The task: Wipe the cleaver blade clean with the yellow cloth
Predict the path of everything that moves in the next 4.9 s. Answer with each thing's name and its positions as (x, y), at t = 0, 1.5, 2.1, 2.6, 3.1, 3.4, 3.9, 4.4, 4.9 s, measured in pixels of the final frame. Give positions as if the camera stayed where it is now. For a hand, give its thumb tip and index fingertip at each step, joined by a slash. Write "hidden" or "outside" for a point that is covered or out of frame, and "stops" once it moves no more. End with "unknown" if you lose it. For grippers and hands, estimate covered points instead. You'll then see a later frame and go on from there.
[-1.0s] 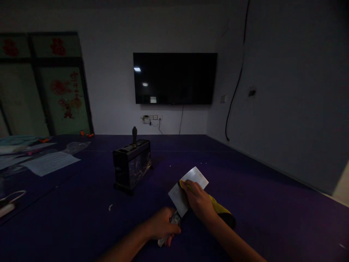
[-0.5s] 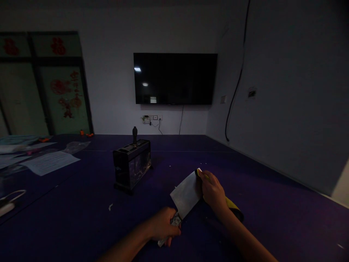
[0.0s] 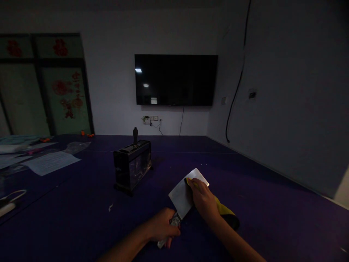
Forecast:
steel cleaver: (182, 199) (179, 197) (179, 197) (176, 193) (176, 190) (179, 192) (175, 192) (173, 196) (171, 195)
left hand: (179, 236)/(181, 231) (180, 232)/(179, 227) (179, 232)/(180, 226) (175, 214)/(180, 218) (175, 208)/(167, 201) (173, 206)/(167, 202) (172, 209)/(167, 206) (175, 208)/(170, 209) (174, 207)/(170, 209)
right hand: (196, 189)/(187, 180) (191, 193)/(181, 184) (203, 186)/(195, 175) (203, 187)/(196, 175) (204, 187)/(197, 177) (203, 187)/(196, 177) (202, 187)/(195, 177) (201, 188)/(193, 177) (191, 196)/(181, 188)

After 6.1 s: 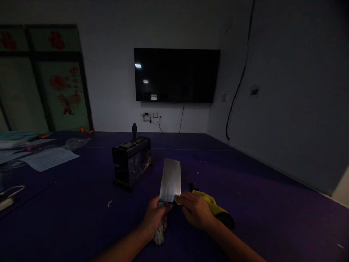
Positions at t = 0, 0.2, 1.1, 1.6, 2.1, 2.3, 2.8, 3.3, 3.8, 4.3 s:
right hand: (186, 206)/(176, 204) (186, 204)/(176, 200) (187, 198)/(177, 191) (187, 202)/(176, 196) (187, 201)/(176, 195) (188, 196)/(178, 190) (189, 197)/(177, 189) (189, 197)/(177, 189) (187, 202)/(175, 195) (186, 205)/(175, 196)

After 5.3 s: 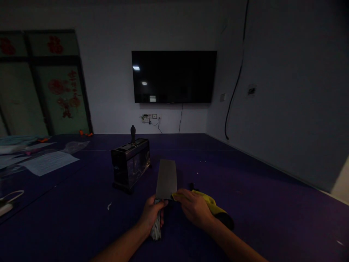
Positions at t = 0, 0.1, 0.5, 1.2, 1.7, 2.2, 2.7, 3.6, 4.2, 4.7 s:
steel cleaver: (165, 190) (165, 190) (168, 192) (167, 192) (168, 192) (171, 195) (170, 194) (173, 198) (171, 196) (172, 195)
yellow cloth with dark backing: (210, 204) (211, 204) (214, 207) (212, 204) (214, 205) (219, 206) (216, 205) (223, 206) (219, 206) (219, 206)
left hand: (168, 199)/(165, 201) (167, 199)/(164, 200) (170, 203)/(167, 203) (169, 202)/(166, 203) (169, 204)/(167, 204) (173, 207)/(167, 207) (171, 205)/(167, 205) (174, 212)/(170, 210) (173, 209)/(168, 208) (172, 209)/(167, 207)
right hand: (183, 201)/(173, 199) (183, 202)/(173, 200) (186, 198)/(176, 194) (183, 202)/(175, 195) (184, 200)/(176, 193) (189, 191)/(182, 184) (187, 197)/(179, 190) (194, 187)/(187, 179) (189, 195)/(181, 189) (190, 194)/(181, 188)

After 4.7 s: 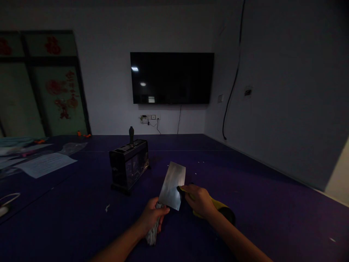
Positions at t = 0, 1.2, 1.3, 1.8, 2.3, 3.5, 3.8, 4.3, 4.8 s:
right hand: (187, 194)/(179, 188) (192, 189)/(184, 184) (193, 188)/(185, 182) (192, 189)/(184, 183) (192, 189)/(183, 184) (194, 188)/(186, 182) (196, 185)/(189, 179) (192, 189)/(185, 183) (191, 191)/(184, 186)

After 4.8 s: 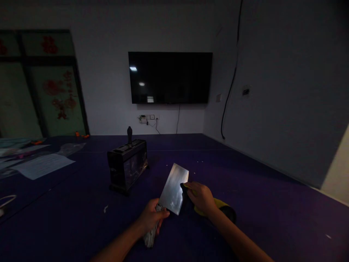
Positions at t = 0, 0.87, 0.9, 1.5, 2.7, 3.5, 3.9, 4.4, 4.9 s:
right hand: (190, 190)/(182, 185) (193, 187)/(186, 181) (192, 187)/(186, 181) (190, 192)/(183, 188) (193, 189)/(186, 184) (198, 184)/(191, 179) (200, 182)/(195, 176) (195, 185)/(191, 177) (188, 189)/(184, 183)

